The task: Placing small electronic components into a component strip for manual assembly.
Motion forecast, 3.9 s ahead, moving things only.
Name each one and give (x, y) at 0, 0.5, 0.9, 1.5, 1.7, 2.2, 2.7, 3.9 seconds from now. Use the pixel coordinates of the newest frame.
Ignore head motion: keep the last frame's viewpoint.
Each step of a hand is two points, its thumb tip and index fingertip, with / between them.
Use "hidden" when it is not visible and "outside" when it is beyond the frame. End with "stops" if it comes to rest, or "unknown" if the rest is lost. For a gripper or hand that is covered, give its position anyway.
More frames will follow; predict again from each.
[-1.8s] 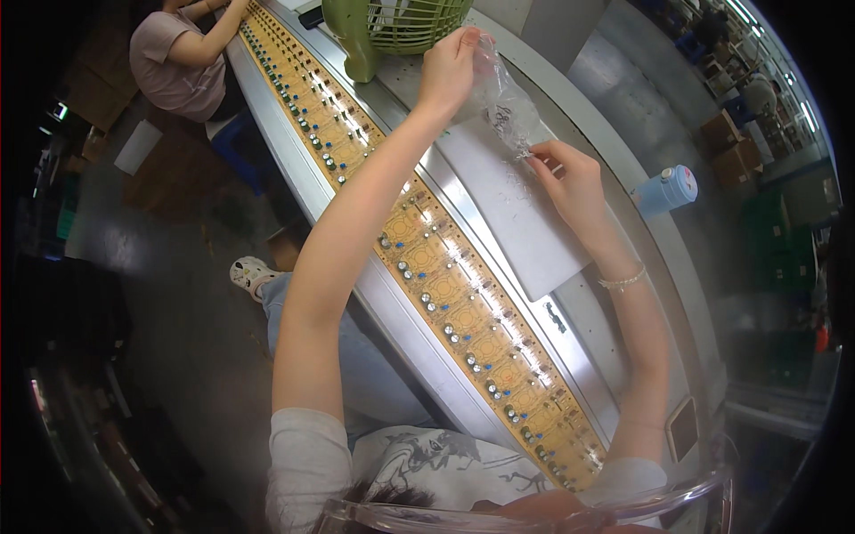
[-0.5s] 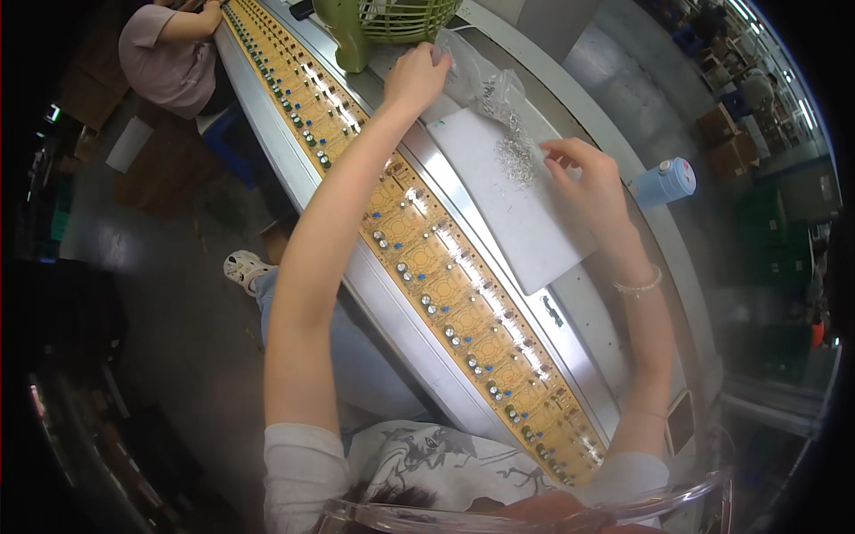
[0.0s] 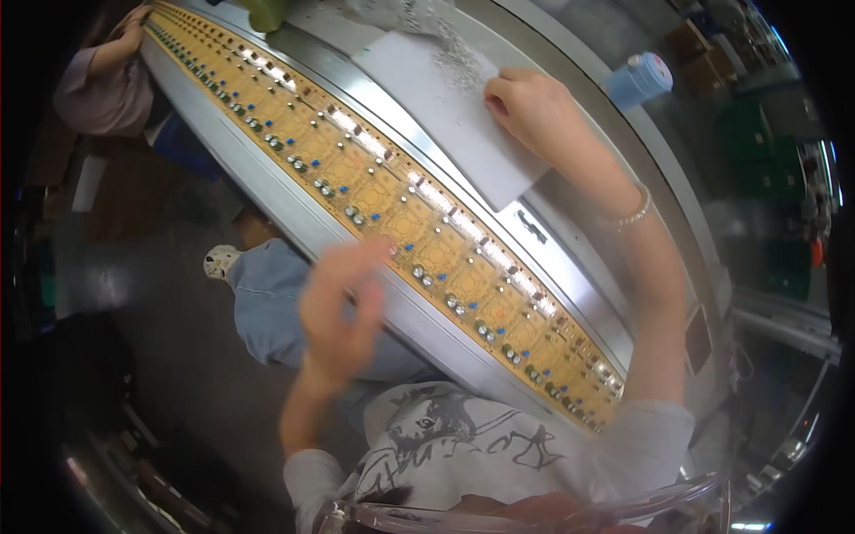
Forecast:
left hand: (387, 285)/(396, 247) (454, 319)/(465, 302) (434, 301)/(443, 288) (430, 299)/(444, 292) (431, 301)/(445, 292) (430, 308)/(446, 296) (431, 308)/(447, 296) (428, 309)/(441, 294)
right hand: (499, 100)/(501, 98) (507, 124)/(509, 121) (504, 248)/(512, 245) (506, 251)/(509, 250) (511, 249)/(510, 251) (474, 89)/(473, 84) (495, 175)/(491, 171) (495, 233)/(489, 231)

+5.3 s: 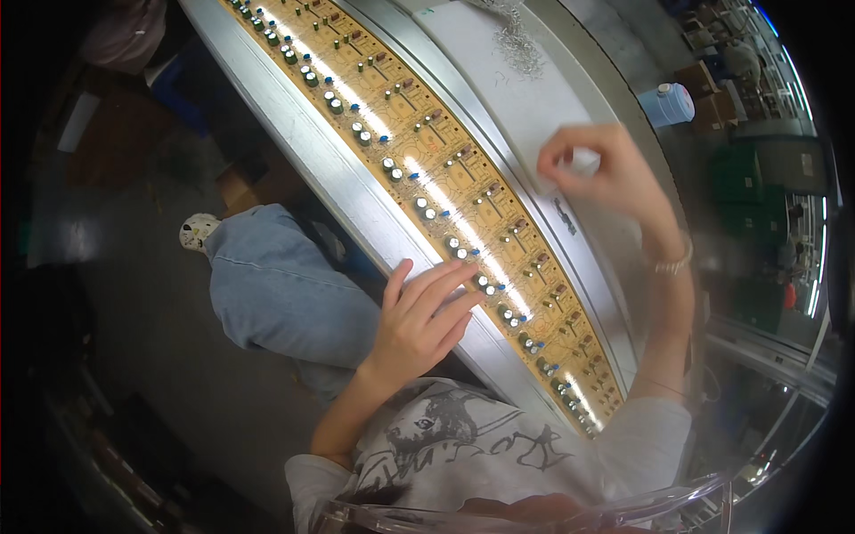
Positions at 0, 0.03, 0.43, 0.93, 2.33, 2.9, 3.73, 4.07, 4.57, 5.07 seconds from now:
left hand: (463, 312)/(481, 297) (463, 312)/(481, 297) (462, 310)/(477, 295) (455, 309)/(475, 294) (447, 312)/(464, 293) (440, 310)/(460, 293) (437, 308)/(457, 288) (438, 307)/(456, 284) unknown
right hand: (548, 171)/(550, 172) (548, 194)/(549, 195) (539, 239)/(543, 232) (535, 240)/(541, 232) (516, 79)/(516, 76) (526, 218)/(532, 214) (521, 204)/(519, 201) (497, 69)/(494, 64) (497, 69)/(494, 63) (524, 219)/(527, 215)

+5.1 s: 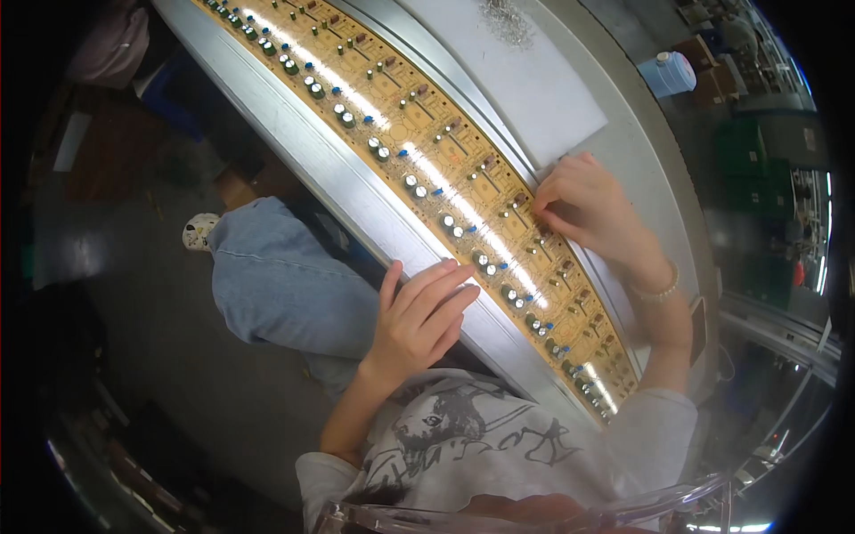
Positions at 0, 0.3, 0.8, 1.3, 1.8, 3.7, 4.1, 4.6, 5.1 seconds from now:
right hand: (541, 214)/(544, 210) (535, 201)/(538, 197) (534, 205)/(535, 202) (545, 177)/(533, 167) (473, 39)/(476, 40) (526, 183)/(520, 180) (532, 107)/(512, 99) (494, 22)/(488, 17) (518, 161)/(523, 157)

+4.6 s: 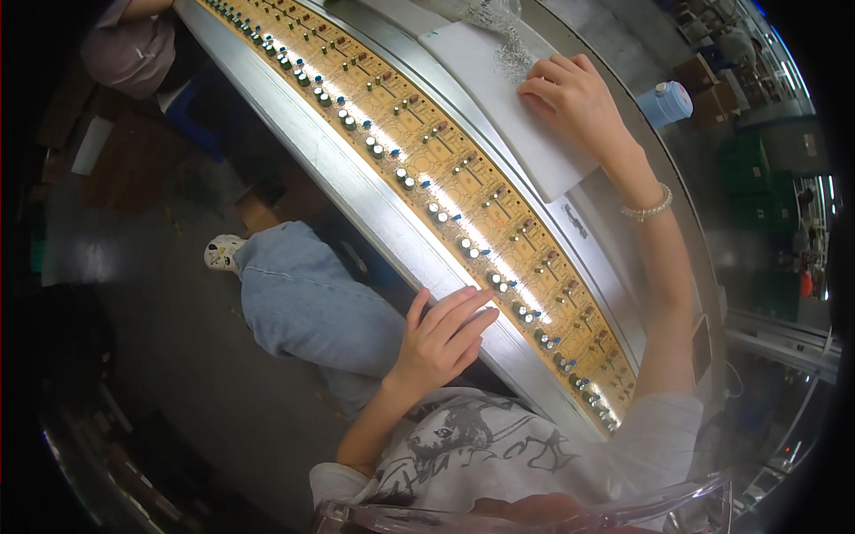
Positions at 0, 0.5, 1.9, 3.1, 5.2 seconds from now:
left hand: (474, 334)/(492, 312) (473, 333)/(491, 311) (465, 328)/(486, 306) (459, 320)/(481, 296) (455, 312)/(475, 287)
right hand: (530, 91)/(526, 87) (548, 229)/(552, 225) (548, 196)/(554, 196) (563, 120)/(560, 116) (552, 113)/(547, 106)

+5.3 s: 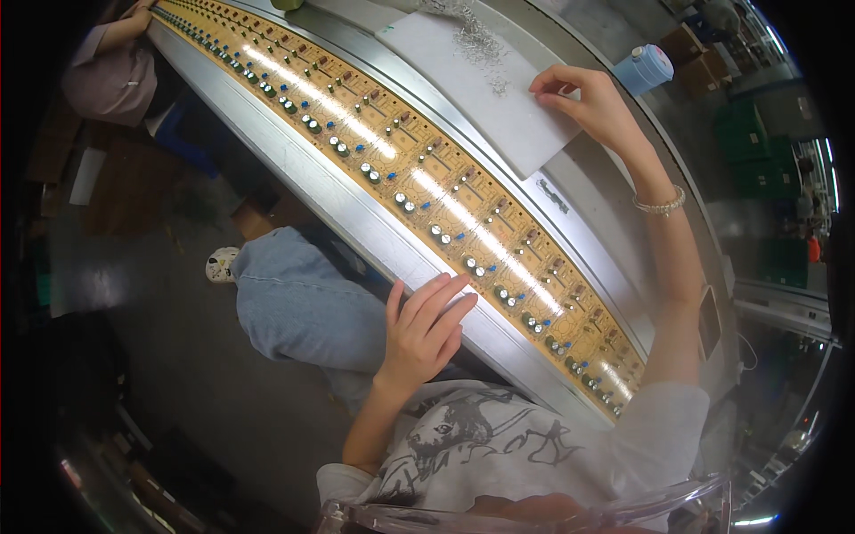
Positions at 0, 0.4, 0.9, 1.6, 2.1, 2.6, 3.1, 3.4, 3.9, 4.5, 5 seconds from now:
left hand: (454, 323)/(473, 297) (451, 322)/(469, 295) (449, 318)/(468, 291) (463, 299)/(483, 274) stops
right hand: (546, 101)/(538, 95) (543, 93)/(539, 92) (538, 95)/(540, 93) (542, 207)/(540, 207) (532, 222)/(537, 219) (542, 225)/(539, 226) (542, 103)/(536, 95) (542, 105)/(541, 103) (543, 105)/(542, 103) (536, 211)/(537, 211) (532, 218)/(536, 218)

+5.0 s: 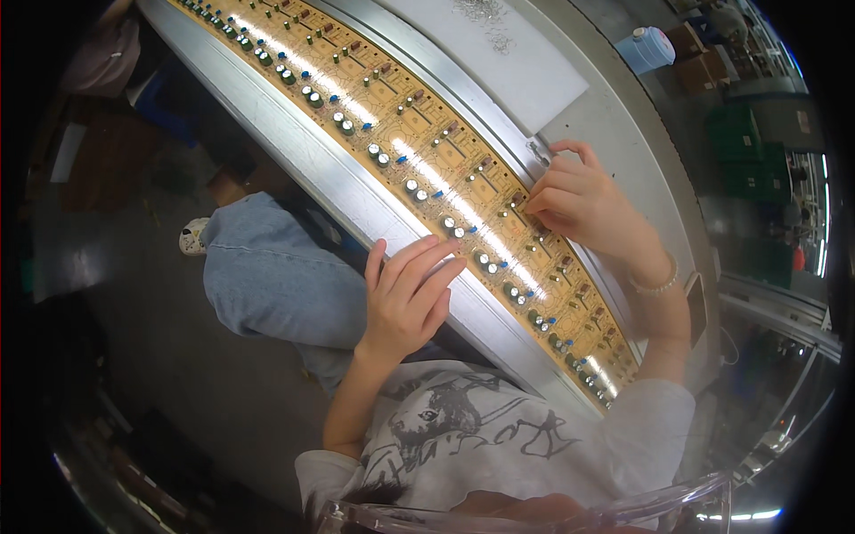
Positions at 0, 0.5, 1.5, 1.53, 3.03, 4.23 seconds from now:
left hand: (442, 286)/(461, 262) (441, 283)/(460, 257) (438, 282)/(458, 257) (437, 281)/(458, 256) (433, 273)/(452, 246) (446, 254)/(463, 227)
right hand: (535, 209)/(540, 210) (536, 211)/(537, 217) (512, 47)/(516, 49) (512, 46)/(516, 48) (534, 190)/(540, 190) (507, 219)/(512, 212)

